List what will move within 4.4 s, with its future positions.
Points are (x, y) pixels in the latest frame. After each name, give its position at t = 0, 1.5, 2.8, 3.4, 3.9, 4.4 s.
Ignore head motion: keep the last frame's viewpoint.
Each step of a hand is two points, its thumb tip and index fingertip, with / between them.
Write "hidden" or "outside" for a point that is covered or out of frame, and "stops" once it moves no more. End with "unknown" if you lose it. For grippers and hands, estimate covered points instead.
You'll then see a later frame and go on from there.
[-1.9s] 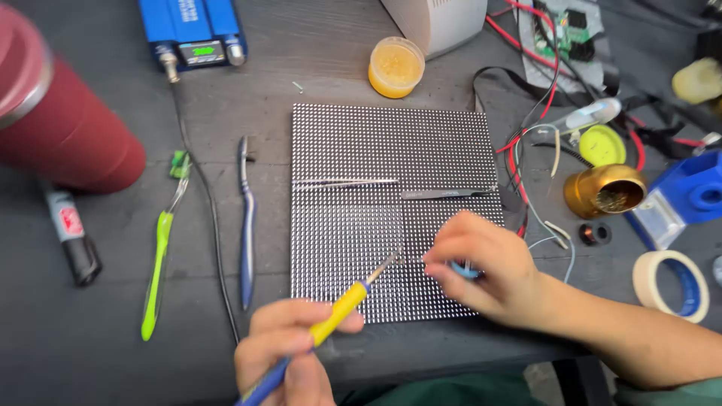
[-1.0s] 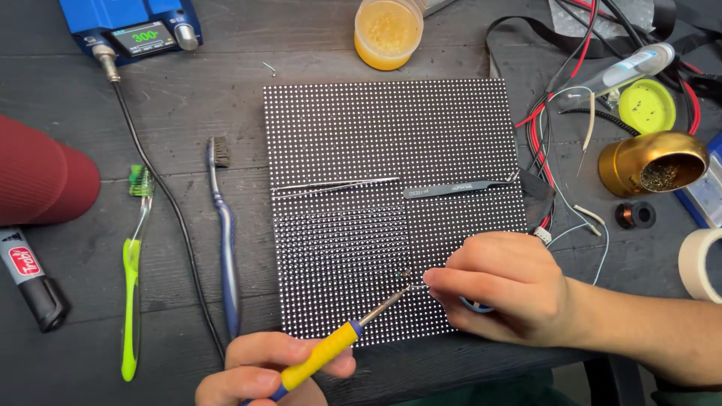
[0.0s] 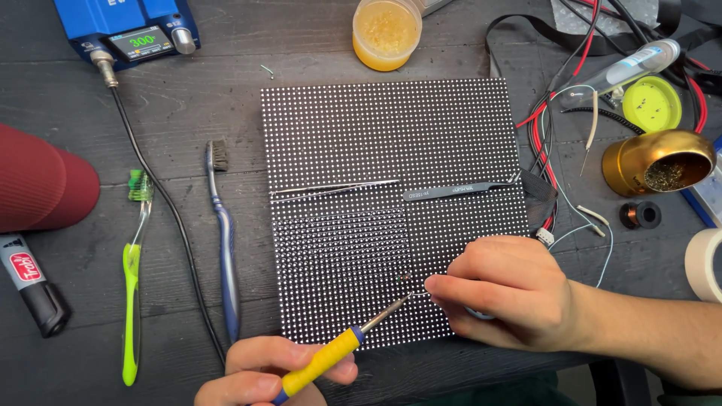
yellow and blue soldering iron: (323, 361) (327, 360) (325, 362) (312, 392) outside outside
blue spool of solder wire: (481, 311) (481, 311) (484, 308) (526, 275) (488, 189) (461, 127)
left hand: outside/(270, 390) outside/(274, 390) outside/(273, 390) outside outside outside
right hand: (442, 306)/(434, 284) (443, 304)/(435, 282) (447, 303)/(438, 280) (487, 285)/(475, 275) unknown

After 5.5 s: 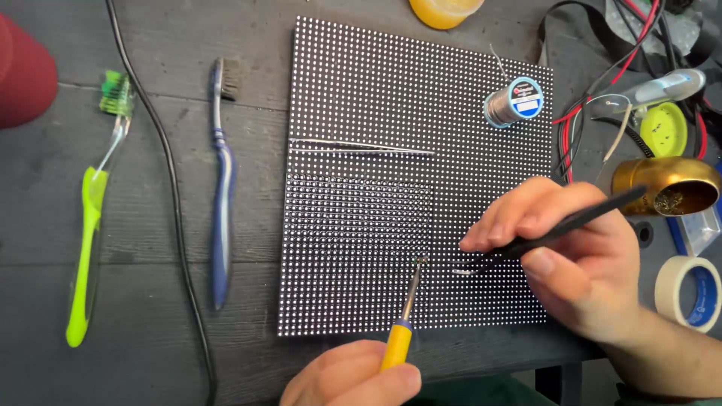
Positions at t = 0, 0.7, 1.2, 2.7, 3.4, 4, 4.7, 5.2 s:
yellow and blue soldering iron: (396, 350) (388, 346) (390, 340) (393, 337) stops
black tweezers: (553, 233) (485, 273) (481, 278) (483, 280) (487, 278) stops
left hand: (397, 400)/(415, 373) (389, 384)/(409, 366) (383, 383)/(401, 359) (394, 376)/(411, 357) (396, 378)/(415, 359) (402, 373)/(417, 357) (401, 378)/(417, 359) (394, 378)/(413, 353)
right hand: (535, 257)/(531, 234) (482, 279)/(474, 267) (477, 283)/(468, 275) stops

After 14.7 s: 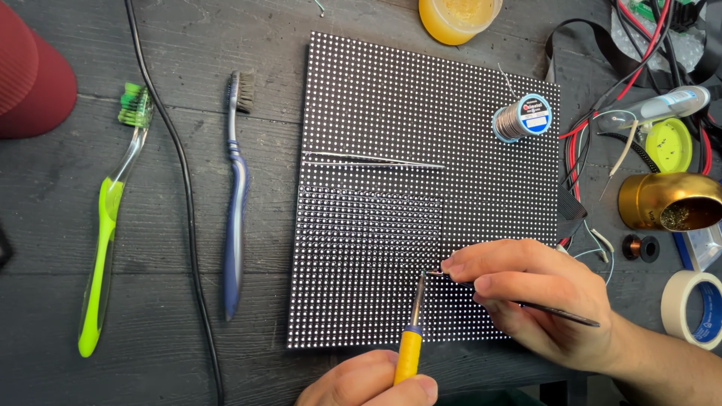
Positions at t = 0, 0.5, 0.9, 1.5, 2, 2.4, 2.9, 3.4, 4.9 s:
yellow and blue soldering iron: (408, 355) (409, 357) (414, 354) (414, 351) (415, 355) (414, 355) (408, 357) (413, 365) outside
black tweezers: (519, 301) (522, 298) (521, 299) (520, 297) (518, 298) (518, 297) (521, 294) (585, 259) outside
left hand: (415, 389)/(433, 382) (418, 394)/(433, 381) (415, 386)/(437, 378) (415, 390)/(438, 379) (416, 391)/(437, 379) (413, 391)/(436, 379) (414, 404)/(431, 383) outside/(424, 387) outside
right hand: (493, 300)/(482, 287) (495, 296)/(485, 286) (495, 300)/(484, 287) (492, 298)/(483, 288) (493, 298)/(482, 287) (491, 295)/(483, 287) (496, 296)/(485, 284) (569, 276)/(562, 254) outside

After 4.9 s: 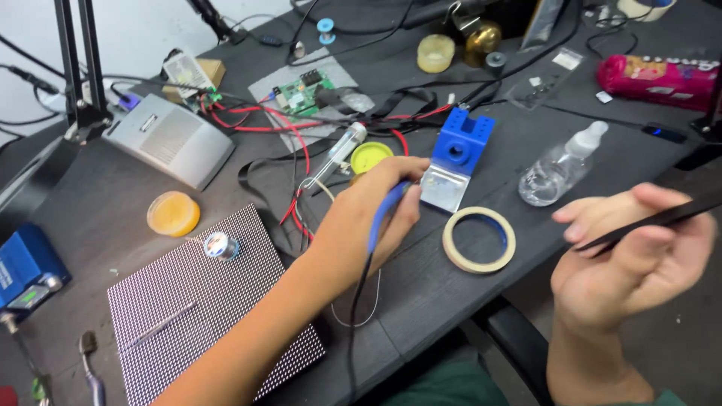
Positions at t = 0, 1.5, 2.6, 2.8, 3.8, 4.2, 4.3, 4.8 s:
black tweezers: (654, 222) (174, 399) (138, 369) (138, 370) (135, 372) stops
left hand: (415, 196)/(426, 171) outside/(142, 395) (152, 373)/(149, 365) (153, 375)/(149, 367) (150, 373)/(144, 368) stops
right hand: (658, 234)/(640, 196) outside outside/(198, 405) outside/(199, 405) outside/(200, 402) stops

